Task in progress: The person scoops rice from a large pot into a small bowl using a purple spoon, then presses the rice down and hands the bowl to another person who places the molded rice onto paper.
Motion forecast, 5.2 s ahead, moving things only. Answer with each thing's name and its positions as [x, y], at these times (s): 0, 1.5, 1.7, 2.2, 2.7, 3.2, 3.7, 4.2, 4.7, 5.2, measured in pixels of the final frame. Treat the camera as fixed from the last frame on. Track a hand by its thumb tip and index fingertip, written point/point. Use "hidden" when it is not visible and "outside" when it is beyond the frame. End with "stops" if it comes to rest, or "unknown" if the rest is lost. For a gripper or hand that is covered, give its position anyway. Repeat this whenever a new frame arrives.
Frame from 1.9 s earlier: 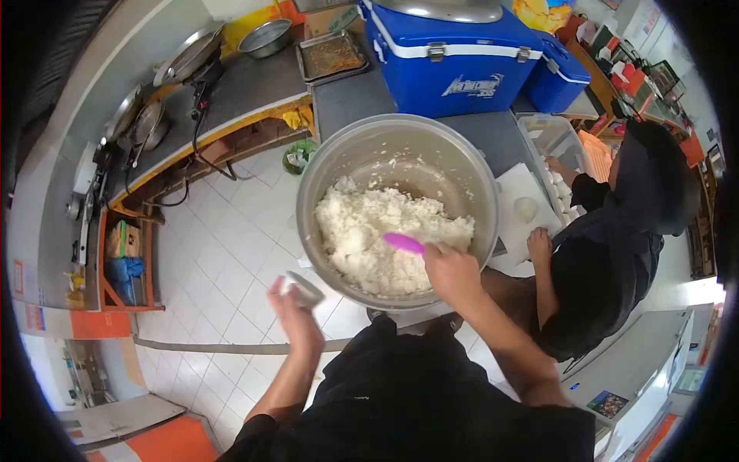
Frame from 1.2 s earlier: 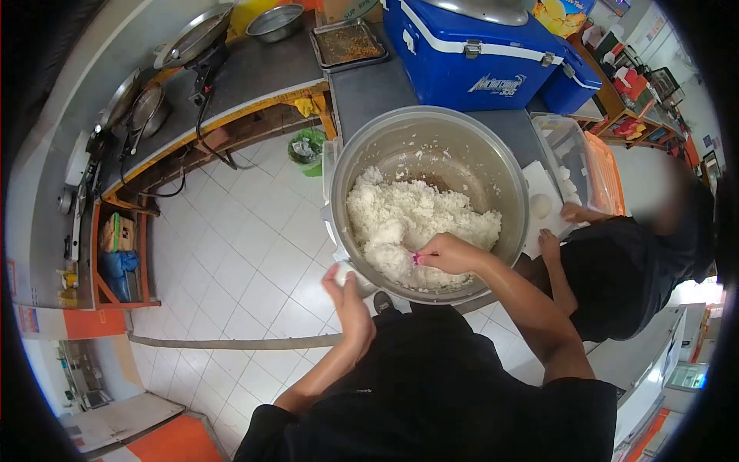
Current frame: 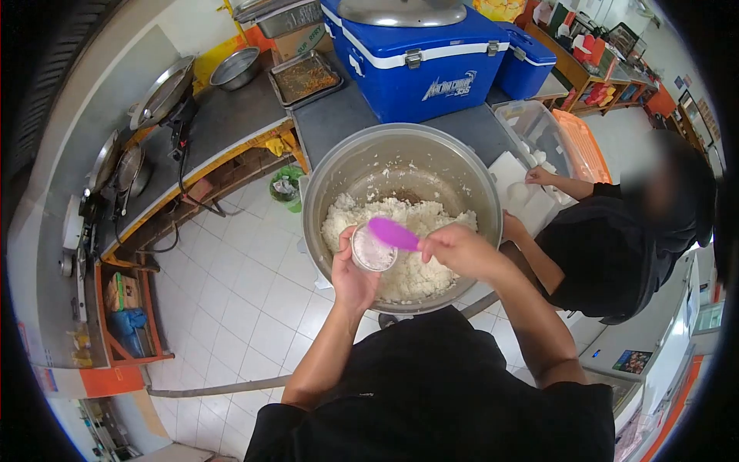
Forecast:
purple plastic rice spoon: [398, 236] [396, 247] [424, 220] [379, 246] [428, 223] [402, 198] [339, 213] [375, 189] [407, 211] [395, 211]
small metal bowl: [373, 248] [380, 256] [372, 243] [366, 248] [276, 218] [288, 160] [262, 332] [274, 333] [280, 334] [284, 346]
left hand: [352, 244]/[358, 225] [360, 238]/[372, 230] [348, 231]/[361, 220] [349, 234]/[357, 227] [235, 182]/[275, 173] [253, 151]/[291, 122] [239, 324]/[262, 308] [250, 332]/[267, 311] [256, 334]/[274, 313] [262, 345]/[277, 325]
right hand: [421, 250]/[429, 261] [430, 268]/[415, 241] [438, 251]/[432, 221] [394, 269]/[382, 251] [445, 243]/[438, 216] [420, 195]/[406, 190] [353, 206]/[355, 205] [388, 182]/[392, 182] [429, 202]/[434, 203] [412, 211]/[417, 212]

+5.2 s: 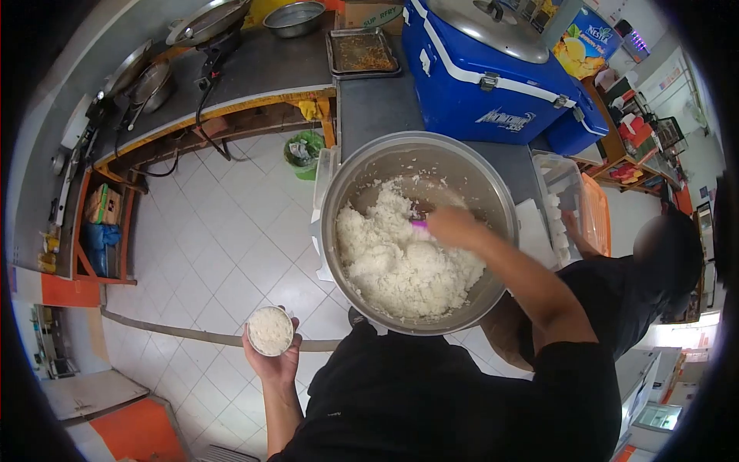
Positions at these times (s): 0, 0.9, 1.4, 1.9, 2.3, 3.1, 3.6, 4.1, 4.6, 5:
purple plastic rice spoon: [419, 224] [430, 239] [434, 301] [516, 330] [502, 355] [451, 291] [413, 301] [426, 272] [437, 286] [425, 290]
small metal bowl: [270, 331] [278, 331] [338, 292] [536, 308] [537, 247] [348, 296] [354, 317] [402, 279] [412, 274] [402, 292]
left hand: [246, 325]/[268, 308] [255, 322]/[280, 308] [310, 279]/[346, 269] [528, 288]/[548, 294] [542, 256]/[541, 242] [351, 293]/[340, 281] [353, 311]/[338, 302] [378, 265]/[403, 255] [396, 265]/[407, 250] [396, 272]/[410, 262]
right hand: [436, 231]/[439, 233] [452, 250]/[456, 252] [448, 330]/[450, 327] [516, 346]/[512, 347] [508, 371]/[503, 371] [473, 302]/[470, 297] [419, 308]/[422, 309] [438, 311]/[442, 281] [450, 312]/[443, 311] [444, 309]/[442, 314]

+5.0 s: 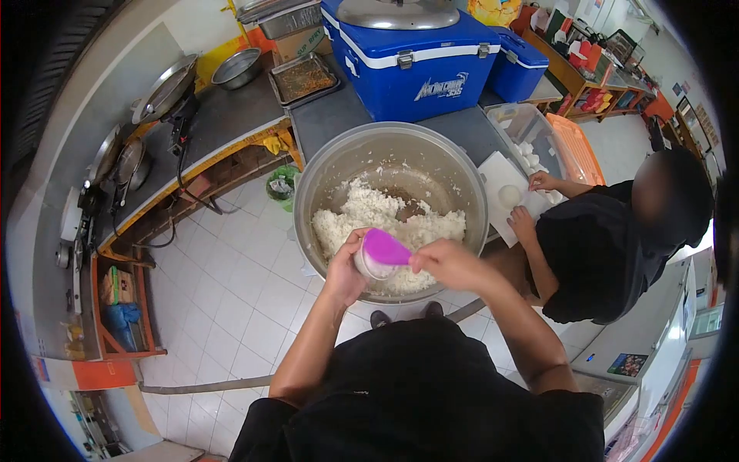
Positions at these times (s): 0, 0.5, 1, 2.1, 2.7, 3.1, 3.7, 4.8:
purple plastic rice spoon: [390, 249] [395, 259] [388, 264] [386, 218] [383, 233] [406, 224] [365, 247] [353, 260]
small metal bowl: [373, 259] [312, 255] [298, 272] [358, 231] [367, 245] [367, 242] [347, 234] [276, 283]
left hand: [360, 242]/[372, 230] [281, 250]/[301, 239] [267, 260]/[294, 253] [350, 231]/[348, 215] [377, 238]/[363, 226] [359, 233]/[354, 225] [327, 234]/[329, 222] [250, 288]/[262, 269]
right hand: [414, 261]/[416, 268] [415, 260]/[420, 263] [408, 267]/[402, 265] [400, 247]/[394, 231] [392, 257]/[391, 259] [410, 247]/[404, 249] [379, 264]/[372, 269] [372, 271]/[374, 270]

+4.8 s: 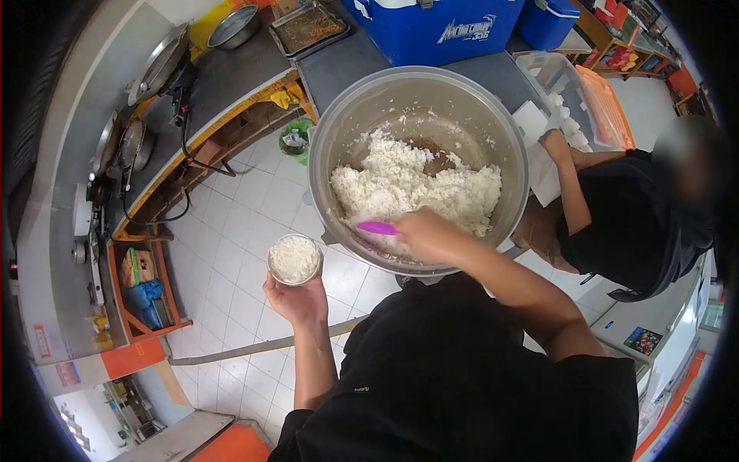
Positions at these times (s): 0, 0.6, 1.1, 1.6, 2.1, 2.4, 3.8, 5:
purple plastic rice spoon: [380, 229] [431, 256] [462, 248] [496, 227] hidden hidden [424, 221] [441, 181]
small metal bowl: [294, 260] [309, 268] [343, 252] [440, 207] [550, 142] [544, 141] [343, 261] [376, 187]
left hand: [265, 270]/[277, 246] [277, 266]/[310, 246] [301, 255]/[329, 228] [404, 196]/[446, 173] [544, 130]/[546, 126] [551, 153]/[548, 138] [347, 261]/[328, 250] [346, 189]/[366, 164]
right hand: [402, 239]/[403, 236] [455, 252]/[459, 252] [488, 242]/[490, 234] [529, 212]/[534, 212] [545, 294]/[547, 288] [551, 299]/[550, 298] [451, 234]/[452, 233] [459, 213]/[455, 219]

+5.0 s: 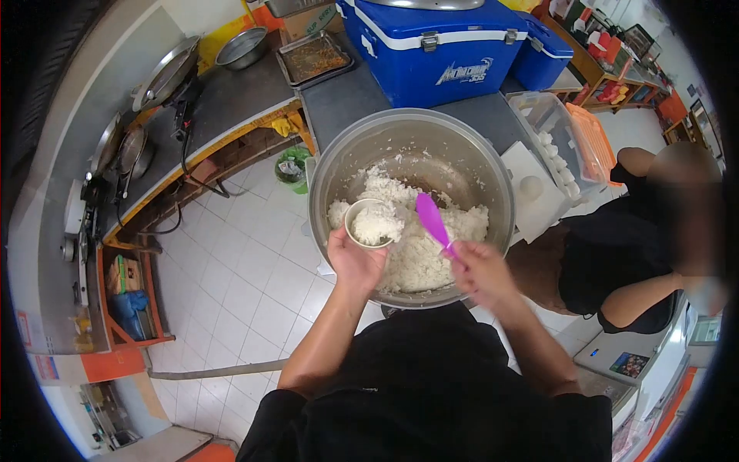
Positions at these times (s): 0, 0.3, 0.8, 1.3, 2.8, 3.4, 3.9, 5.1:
purple plastic rice spoon: [434, 223] [408, 239] [391, 245] [398, 279] [417, 241] [387, 277] [374, 240] [404, 258]
small metal bowl: [373, 224] [382, 231] [370, 244] [292, 259] [382, 247] [303, 273] [298, 281] [385, 253]
left hand: [345, 224]/[365, 202] [369, 236]/[366, 215] [358, 244]/[359, 223] [264, 254]/[293, 238] [364, 241]/[368, 222] [278, 275]/[283, 256] [273, 285]/[278, 266] [356, 236]/[374, 236]
right hand: [449, 251]/[445, 256] [427, 261]/[429, 263] [417, 259]/[418, 258] [423, 277]/[421, 275] [436, 251]/[443, 253] [409, 287]/[404, 282] [393, 261]/[395, 258] [423, 284]/[420, 254]

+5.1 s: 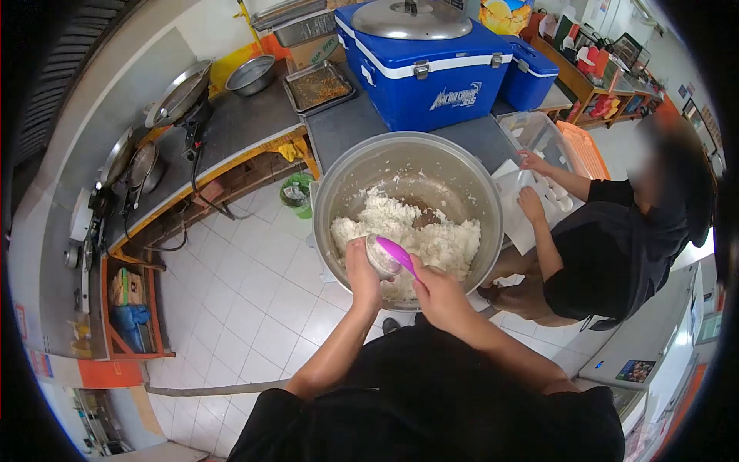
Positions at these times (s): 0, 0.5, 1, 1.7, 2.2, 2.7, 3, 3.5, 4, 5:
purple plastic rice spoon: [397, 254] [416, 234] [374, 248] [397, 255] [399, 246] [516, 232] [568, 281] [588, 270] [537, 264] [380, 243]
small metal bowl: [382, 256] [376, 253] [365, 256] [375, 246] [382, 247] [458, 229] [542, 229] [533, 179] [513, 206] [372, 355]
left hand: [356, 241]/[372, 242] [361, 243]/[362, 235] [378, 249]/[360, 243] [367, 246]/[360, 238] [346, 243]/[361, 231] [435, 219]/[457, 210] [530, 211]/[544, 215] [539, 183]/[534, 170] [650, 164]/[647, 152] [389, 395]/[382, 370]
right hand: [416, 283]/[413, 255] [438, 259]/[431, 229] [392, 277]/[390, 279] [415, 273]/[405, 276] [416, 265]/[404, 267] [519, 255]/[519, 255] [559, 297]/[561, 297] [586, 286]/[584, 288] [516, 246]/[508, 246] [409, 254]/[411, 249]

